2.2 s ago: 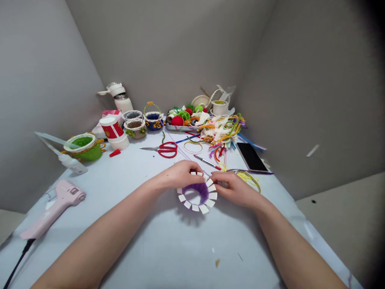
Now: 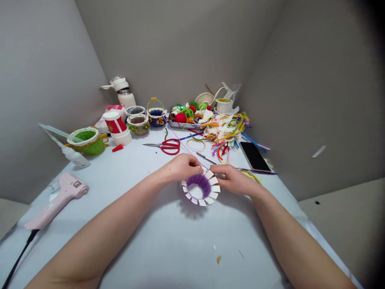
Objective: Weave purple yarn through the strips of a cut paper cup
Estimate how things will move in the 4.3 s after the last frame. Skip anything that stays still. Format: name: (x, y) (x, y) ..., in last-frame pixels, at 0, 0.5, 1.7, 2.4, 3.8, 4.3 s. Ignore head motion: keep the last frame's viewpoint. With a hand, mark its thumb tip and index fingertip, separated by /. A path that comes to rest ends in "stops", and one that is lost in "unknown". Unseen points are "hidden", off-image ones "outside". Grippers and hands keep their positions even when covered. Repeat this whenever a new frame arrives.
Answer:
left hand: (203, 171)/(201, 173) (198, 170)/(197, 170) (193, 171)/(191, 173) (197, 173)/(193, 174) (199, 172)/(196, 175) (195, 174)/(193, 174)
right hand: (211, 180)/(210, 185) (214, 173)/(210, 176) (212, 178)/(210, 183) (208, 178)/(205, 182) (208, 173)/(206, 176) (212, 183)/(208, 187)

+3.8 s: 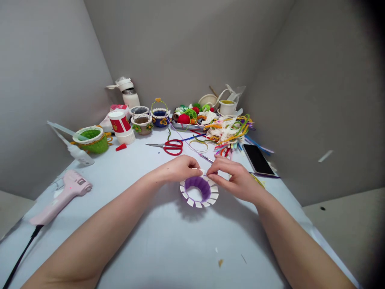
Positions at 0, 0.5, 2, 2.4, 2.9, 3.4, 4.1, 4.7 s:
left hand: (202, 173)/(199, 176) (198, 175)/(196, 175) (202, 172)/(200, 174) (198, 175)/(194, 176) (199, 174)/(197, 175) (208, 171)/(206, 168) (205, 172)/(203, 172) (205, 173)/(204, 171)
right hand: (212, 175)/(210, 178) (215, 184)/(211, 189) (218, 175)/(215, 177) (214, 185)/(210, 190) (212, 183)/(210, 188) (213, 181)/(210, 185) (216, 176)/(213, 178) (215, 182)/(213, 188)

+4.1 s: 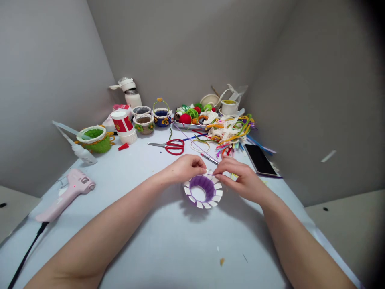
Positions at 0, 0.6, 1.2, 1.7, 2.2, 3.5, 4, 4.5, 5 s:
purple yarn strand: (214, 173) (214, 172) (217, 170) (218, 176) (214, 177) (216, 172) (214, 171) (218, 172) (221, 178)
left hand: (206, 172)/(205, 172) (206, 172)/(205, 171) (200, 173)/(197, 174) (200, 172)/(197, 174) (197, 177)/(199, 177) (204, 173)/(200, 175) (211, 180)/(210, 178) stops
right hand: (217, 176)/(215, 177) (217, 182)/(215, 188) (220, 172)/(218, 174) (222, 178)/(219, 181) (217, 181)/(213, 184) (217, 183)/(213, 188) (216, 183)/(216, 190) (223, 175)/(220, 177) (226, 181)/(223, 184)

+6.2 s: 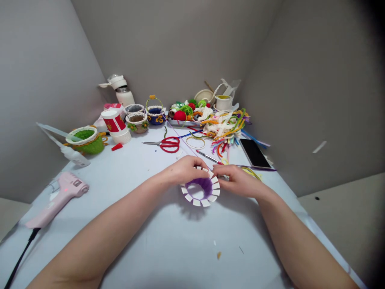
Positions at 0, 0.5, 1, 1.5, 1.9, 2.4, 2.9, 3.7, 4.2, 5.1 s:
cut paper cup with purple weaving: (200, 187) (200, 183) (202, 184) (201, 185) (201, 185) (202, 188) (201, 187) (201, 186) (201, 186) (176, 203)
purple yarn strand: (212, 170) (212, 168) (212, 168) (214, 167) (214, 170) (211, 169) (212, 170) (211, 166) (213, 170) (200, 153)
left hand: (210, 174)/(208, 174) (206, 171)/(201, 172) (199, 168)/(198, 168) (206, 170)/(202, 173) (205, 169)/(201, 173) (200, 172)/(199, 173) (199, 173)/(198, 173) (202, 170)/(198, 174) (201, 170)/(198, 173) (184, 181)/(179, 184)
right hand: (215, 180)/(213, 186) (214, 179)/(211, 183) (215, 174)/(208, 176) (219, 170)/(214, 171) (217, 173)/(216, 175) (214, 180)/(211, 185) (214, 177)/(211, 181) (215, 167)/(213, 169) (218, 172)/(215, 174) (198, 124)/(199, 129)

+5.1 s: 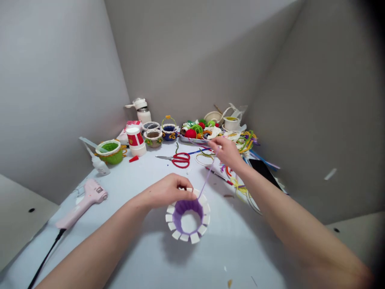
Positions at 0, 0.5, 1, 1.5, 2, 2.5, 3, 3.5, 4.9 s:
cut paper cup with purple weaving: (188, 217) (174, 214) (175, 216) (177, 218) (178, 218) (177, 213) (177, 217) (176, 216) (175, 213)
purple yarn strand: (210, 171) (189, 138) (243, 79) (221, 147) (208, 186) (185, 135) (201, 163) (223, 200) (235, 143)
left hand: (196, 197)/(191, 199) (181, 196)/(178, 199) (181, 197)/(179, 200) (184, 199)/(180, 202) (184, 198)/(180, 201) (182, 196)/(179, 199) (183, 198)/(180, 201) (183, 198)/(179, 201) (181, 197)/(178, 200)
right hand: (209, 144)/(210, 148) (177, 84)/(175, 92) outside unknown

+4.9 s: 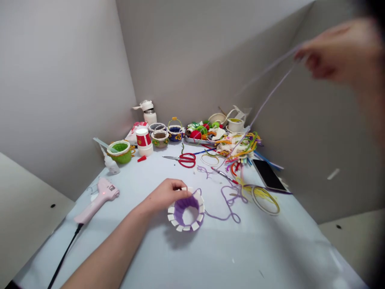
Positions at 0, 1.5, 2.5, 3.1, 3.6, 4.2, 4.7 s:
cut paper cup with purple weaving: (186, 210) (209, 198) (209, 201) stops
purple yarn strand: (241, 144) (226, 194) (224, 192) (220, 187) (219, 187) (219, 186) (224, 187)
left hand: (192, 195)/(188, 198) (217, 180)/(207, 185) (207, 186)/(204, 188) (211, 188)/(210, 185) (213, 190)/(210, 191) (209, 188)/(211, 187) (213, 190)/(208, 191)
right hand: (316, 43)/(281, 69) (220, 180)/(219, 182) (227, 193)/(225, 196) (223, 199)/(219, 202) (222, 198)/(217, 200) (221, 195)/(216, 198) (224, 186)/(224, 188)

